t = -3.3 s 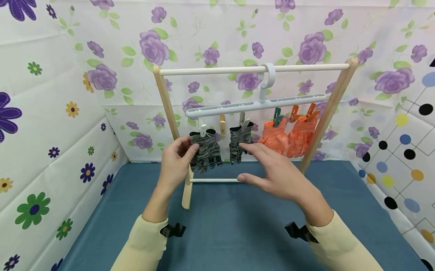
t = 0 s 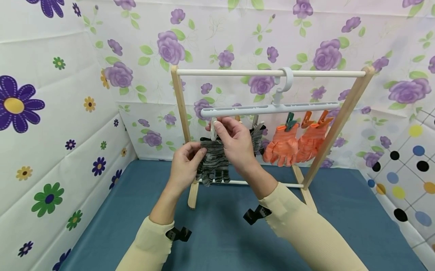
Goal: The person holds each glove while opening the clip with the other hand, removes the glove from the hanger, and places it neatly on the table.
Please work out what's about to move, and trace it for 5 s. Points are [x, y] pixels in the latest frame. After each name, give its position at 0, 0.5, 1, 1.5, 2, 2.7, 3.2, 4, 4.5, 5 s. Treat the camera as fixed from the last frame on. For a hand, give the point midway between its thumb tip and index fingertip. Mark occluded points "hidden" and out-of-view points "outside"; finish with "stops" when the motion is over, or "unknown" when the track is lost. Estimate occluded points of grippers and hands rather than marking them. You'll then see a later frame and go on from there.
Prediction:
gray striped glove: [214, 160] [206, 163] [198, 166] [192, 167] [188, 167] [184, 168] [181, 171] [171, 176] [161, 182] [153, 193]
left hand: [204, 149] [197, 153] [188, 154] [181, 155] [178, 155] [174, 156] [169, 159] [159, 162] [149, 167] [143, 176]
right hand: [210, 122] [210, 123] [210, 123] [210, 124] [211, 123] [213, 125] [214, 132] [226, 153] [236, 159] [248, 164]

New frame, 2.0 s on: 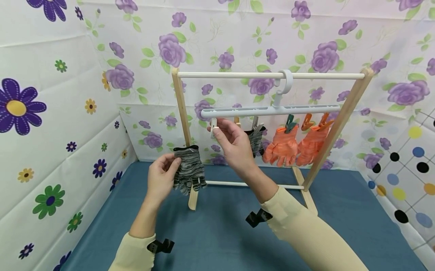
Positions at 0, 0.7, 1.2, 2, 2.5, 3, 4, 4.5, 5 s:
gray striped glove: [189, 169] [186, 169] [187, 172] [179, 176] [168, 181] [158, 193] [152, 212] [150, 217] [150, 219]
left hand: [179, 157] [174, 158] [170, 160] [159, 164] [150, 169] [143, 178] [141, 195] [139, 201] [136, 199]
right hand: [211, 125] [213, 127] [214, 133] [226, 155] [237, 160] [249, 165] [268, 171] [275, 171] [280, 168]

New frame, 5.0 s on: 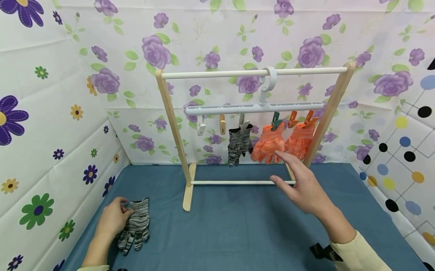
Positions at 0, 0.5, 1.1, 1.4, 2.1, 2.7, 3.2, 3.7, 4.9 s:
gray striped glove: [137, 224] [128, 227] stops
gray striped glove: [239, 144] [239, 144] [239, 144] [239, 144] [239, 144] [239, 147] [238, 152] [238, 155] [237, 156]
left hand: [130, 203] [137, 191] [167, 167] [185, 160] [224, 145] [231, 139] [232, 142] stops
right hand: [270, 165] [271, 159] [267, 150] [262, 142] [250, 130] [245, 126] [241, 122] [237, 122] [236, 120]

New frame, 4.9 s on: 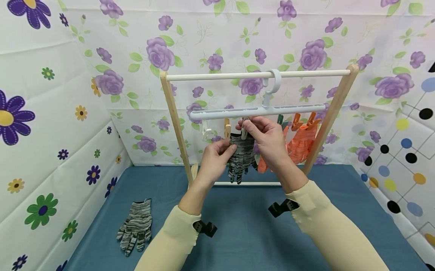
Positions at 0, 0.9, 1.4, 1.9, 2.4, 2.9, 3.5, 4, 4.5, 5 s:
gray striped glove: [242, 157] [233, 165] [224, 172] [208, 180] [196, 185] [183, 190] [172, 198] [171, 208] [171, 215] [175, 218]
left hand: [234, 144] [225, 155] [214, 160] [200, 165] [188, 170] [172, 175] [163, 183] [163, 190] [165, 196] [166, 199]
right hand: [240, 121] [240, 121] [239, 122] [239, 123] [239, 123] [242, 123] [246, 126] [253, 132] [261, 142] [270, 153]

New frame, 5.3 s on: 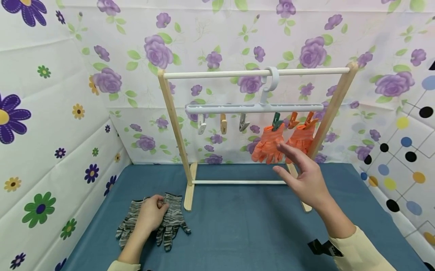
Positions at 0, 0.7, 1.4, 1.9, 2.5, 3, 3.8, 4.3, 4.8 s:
left hand: [165, 200] [164, 200] [172, 192] [190, 181] [210, 167] [227, 157] [256, 138] [265, 133] [263, 136]
right hand: [272, 157] [286, 164] [303, 167] [308, 165] [308, 158] [302, 151] [288, 138] [282, 134] [277, 130]

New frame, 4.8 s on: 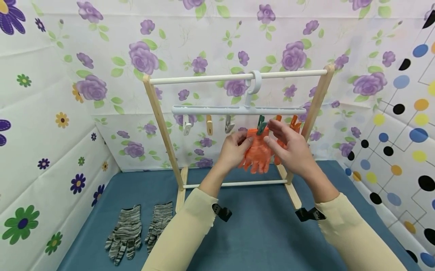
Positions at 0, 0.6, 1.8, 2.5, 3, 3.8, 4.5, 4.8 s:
orange glove: [258, 151] [257, 155] [251, 155] [247, 156] [243, 157] [233, 162] [224, 168] [219, 171]
left hand: [251, 137] [249, 140] [242, 141] [238, 143] [233, 145] [225, 150] [215, 156] [210, 159]
right hand: [263, 130] [259, 122] [253, 122] [251, 122] [252, 122] [252, 122] [254, 123] [256, 125]

